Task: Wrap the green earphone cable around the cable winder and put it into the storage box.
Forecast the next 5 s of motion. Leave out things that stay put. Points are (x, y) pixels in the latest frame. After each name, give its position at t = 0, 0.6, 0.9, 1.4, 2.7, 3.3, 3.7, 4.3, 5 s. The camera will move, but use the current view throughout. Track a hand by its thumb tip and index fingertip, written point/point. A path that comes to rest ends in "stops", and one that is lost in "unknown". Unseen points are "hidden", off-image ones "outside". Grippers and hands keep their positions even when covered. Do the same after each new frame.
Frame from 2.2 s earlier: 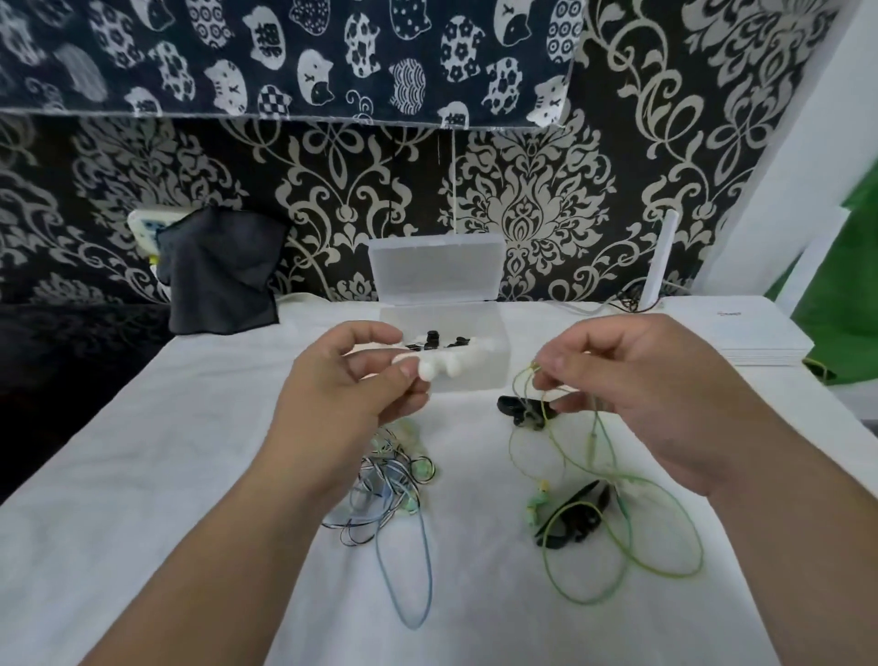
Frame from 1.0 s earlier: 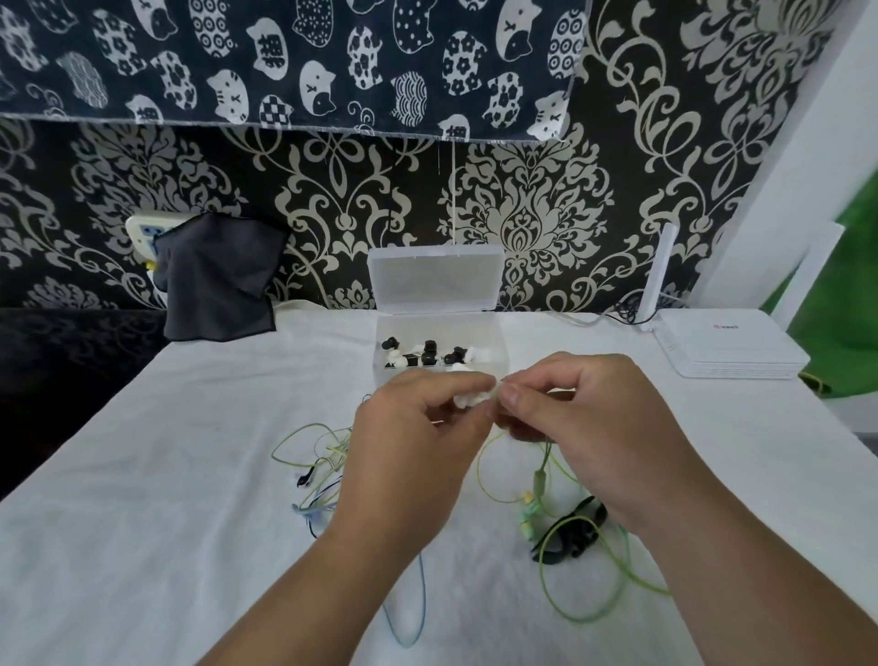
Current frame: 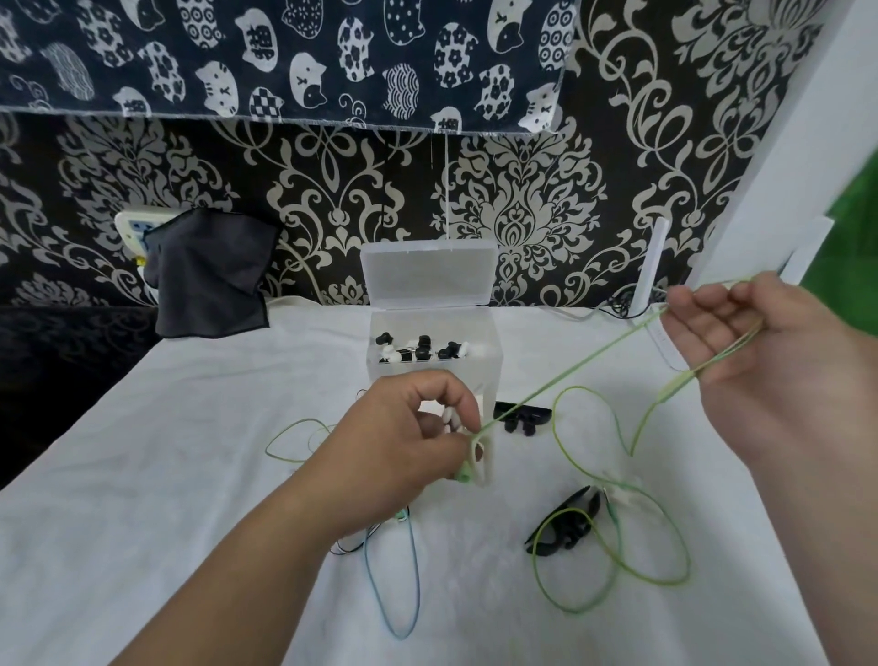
white cable winder: (475, 442) (492, 439) (496, 444) (518, 447) (521, 438) (451, 378) (468, 414) (473, 379) (477, 434)
green earphone cable: (631, 439) (605, 528) (567, 481) (573, 478) (578, 473) (467, 406) (476, 403) (477, 385) (546, 458)
left hand: (463, 441)/(477, 428) (479, 435)/(490, 423) (481, 453)/(495, 424) (493, 466)/(501, 443) (501, 466)/(510, 438) (448, 402)/(444, 373) (467, 429)/(471, 410) (479, 419)/(459, 377) (474, 448)/(479, 434)
right hand: (747, 274)/(737, 287) (487, 414)/(471, 438) (519, 391)/(520, 425) (508, 371)/(521, 400) (539, 349)/(536, 392) (489, 423)/(495, 473) (484, 406)/(479, 442) (496, 415)/(502, 468) (508, 365)/(509, 414)

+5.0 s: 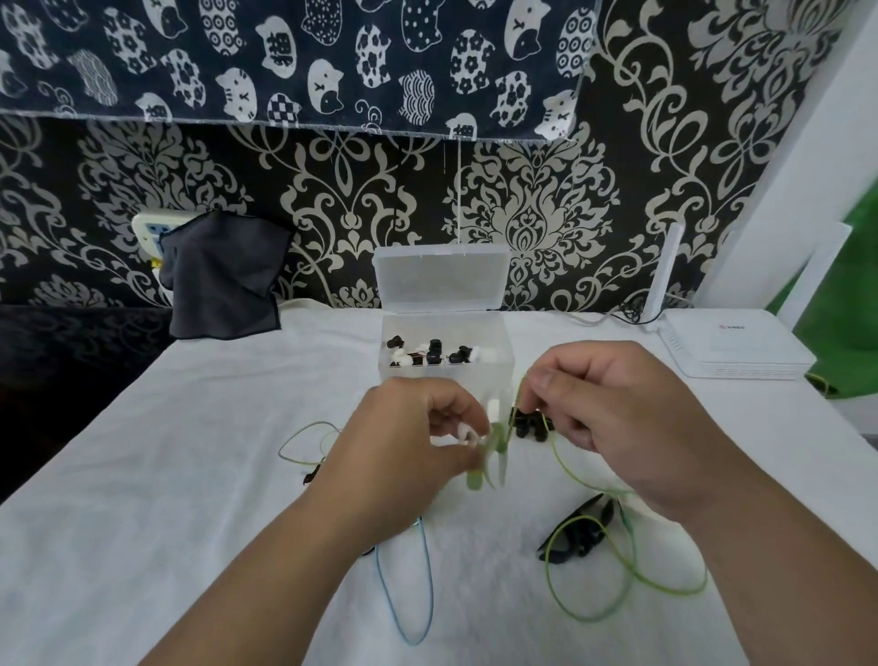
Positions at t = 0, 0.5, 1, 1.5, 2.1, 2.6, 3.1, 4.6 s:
white cable winder: (492, 439) (503, 402) (468, 405) (493, 443) (516, 460) (459, 379) (451, 378) (511, 433)
green earphone cable: (562, 464) (500, 399) (477, 406) (501, 442) (519, 462) (464, 384) (458, 386) (515, 429)
left hand: (489, 453)/(494, 440) (498, 429)/(490, 395) (459, 420)/(468, 402) (480, 459)/(498, 448) (490, 490)/(498, 462) (461, 402)/(453, 379) (439, 399)/(444, 381) (499, 446)/(502, 430)
right hand: (525, 370)/(525, 420) (493, 422)/(508, 481) (487, 448)/(486, 479) (515, 441)/(538, 473) (529, 372)/(577, 427) (492, 418)/(506, 474) (498, 420)/(504, 472) (529, 364)/(520, 404)

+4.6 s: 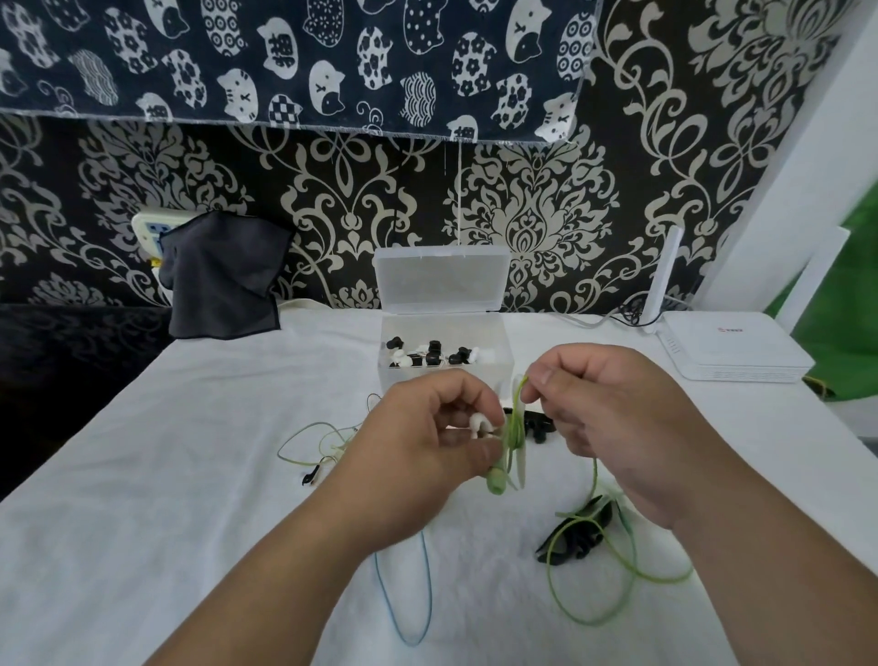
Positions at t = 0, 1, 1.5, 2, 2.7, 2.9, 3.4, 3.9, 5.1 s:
white cable winder: (510, 435) (529, 432) (516, 442) (477, 387) (468, 420) (509, 449) (504, 413) (462, 390) (459, 376)
green earphone cable: (514, 431) (532, 432) (521, 438) (480, 390) (474, 419) (514, 448) (506, 411) (466, 394) (464, 379)
left hand: (498, 448)/(502, 432) (525, 447)/(521, 427) (503, 465)/(510, 443) (474, 414)/(464, 389) (453, 431)/(463, 424) (496, 466)/(500, 449) (497, 441)/(492, 407) (449, 414)/(452, 393) (456, 401)/(453, 376)
right hand: (528, 366)/(520, 406) (539, 356)/(536, 388) (531, 361)/(536, 388) (491, 421)/(493, 474) (512, 383)/(510, 429) (536, 363)/(536, 406) (516, 393)/(515, 433) (484, 435)/(494, 474) (495, 424)/(495, 473)

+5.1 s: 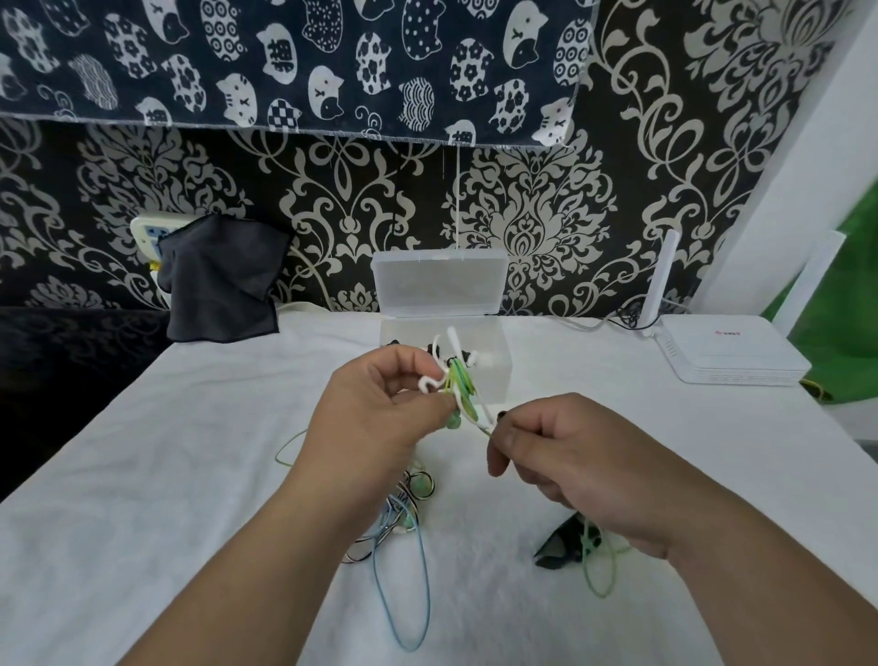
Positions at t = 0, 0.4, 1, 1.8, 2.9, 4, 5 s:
white cable winder: (457, 380) (453, 383) (467, 393) (473, 403) (433, 367) (449, 412) (511, 424)
green earphone cable: (462, 383) (457, 384) (471, 396) (478, 403) (440, 370) (460, 413) (514, 425)
left hand: (455, 405)/(451, 380) (445, 402)/(446, 388) (464, 406)/(459, 391) (460, 416)/(465, 403) (443, 391)/(425, 368) (424, 426)/(451, 418) (504, 454)/(500, 425)
right hand: (494, 428)/(493, 477) (491, 447)/(494, 495) (482, 474)/(498, 531) (534, 422)/(561, 467) (485, 457)/(481, 490) (530, 415)/(521, 445) (526, 397)/(525, 441)

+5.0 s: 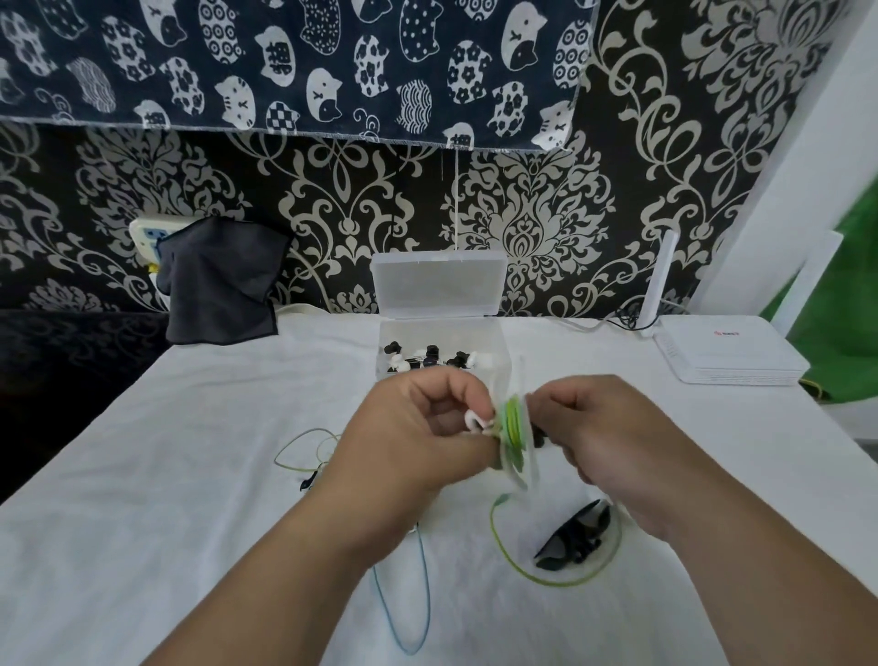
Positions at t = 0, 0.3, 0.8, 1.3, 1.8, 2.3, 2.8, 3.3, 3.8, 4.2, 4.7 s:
white cable winder: (510, 426) (457, 389) (472, 409) (506, 446) (485, 408) (457, 393) (462, 408) (510, 466) (458, 389) (446, 404) (499, 460)
green earphone cable: (513, 427) (460, 390) (476, 408) (510, 446) (489, 409) (461, 394) (466, 406) (515, 469) (461, 391) (450, 405) (504, 460)
left hand: (504, 456)/(500, 427) (460, 416)/(451, 386) (457, 422)/(465, 412) (481, 457)/(498, 447) (482, 428)/(476, 404) (452, 414)/(445, 393) (450, 417)/(455, 403) (484, 472)/(505, 468) (460, 416)/(446, 390) (430, 423)/(439, 407) (485, 469)/(500, 455)
right hand: (525, 398)/(524, 443) (491, 444)/(481, 495) (487, 448)/(489, 505) (525, 382)/(531, 399) (485, 435)/(496, 483) (495, 445)/(490, 487) (491, 435)/(486, 475) (558, 351)/(545, 389) (488, 440)/(485, 487) (480, 452)/(483, 498) (530, 370)/(536, 417)

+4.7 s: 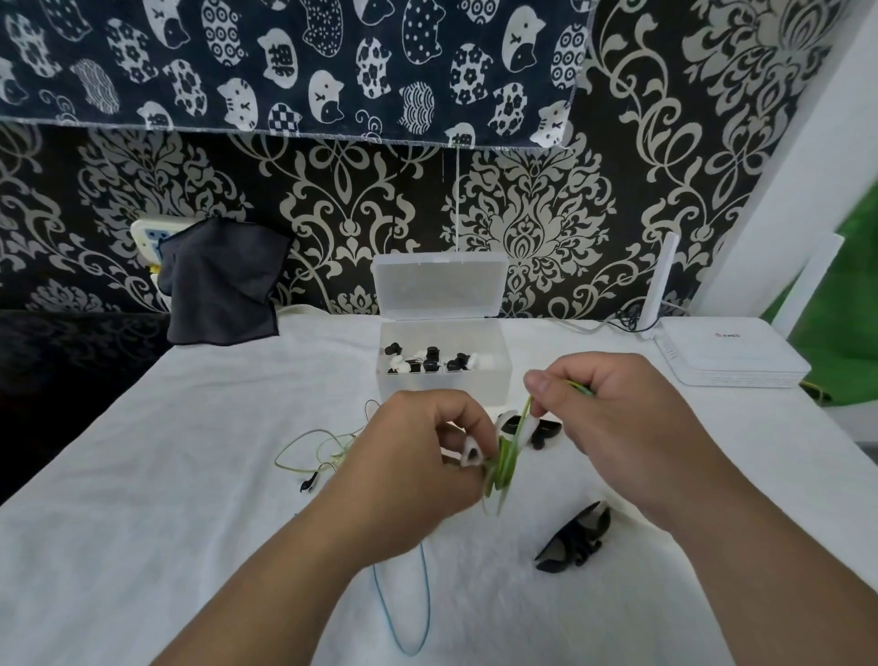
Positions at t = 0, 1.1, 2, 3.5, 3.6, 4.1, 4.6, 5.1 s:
white cable winder: (499, 461) (482, 382) (477, 409) (480, 418) (477, 417) (473, 405) (476, 405) (487, 429)
green earphone cable: (505, 461) (511, 380) (503, 415) (513, 436) (509, 431) (493, 418) (503, 421) (520, 449)
left hand: (485, 470)/(500, 456) (499, 396)/(501, 395) (495, 424)/(495, 404) (493, 415)/(505, 419) (487, 417)/(499, 414) (474, 402)/(493, 409) (484, 403)/(500, 407) (504, 431)/(505, 432)
right hand: (530, 371)/(536, 418) (500, 382)/(500, 400) (515, 374)/(517, 407) (505, 387)/(515, 403) (508, 385)/(515, 402) (496, 421)/(504, 387) (505, 418)/(511, 420) (521, 418)/(523, 432)

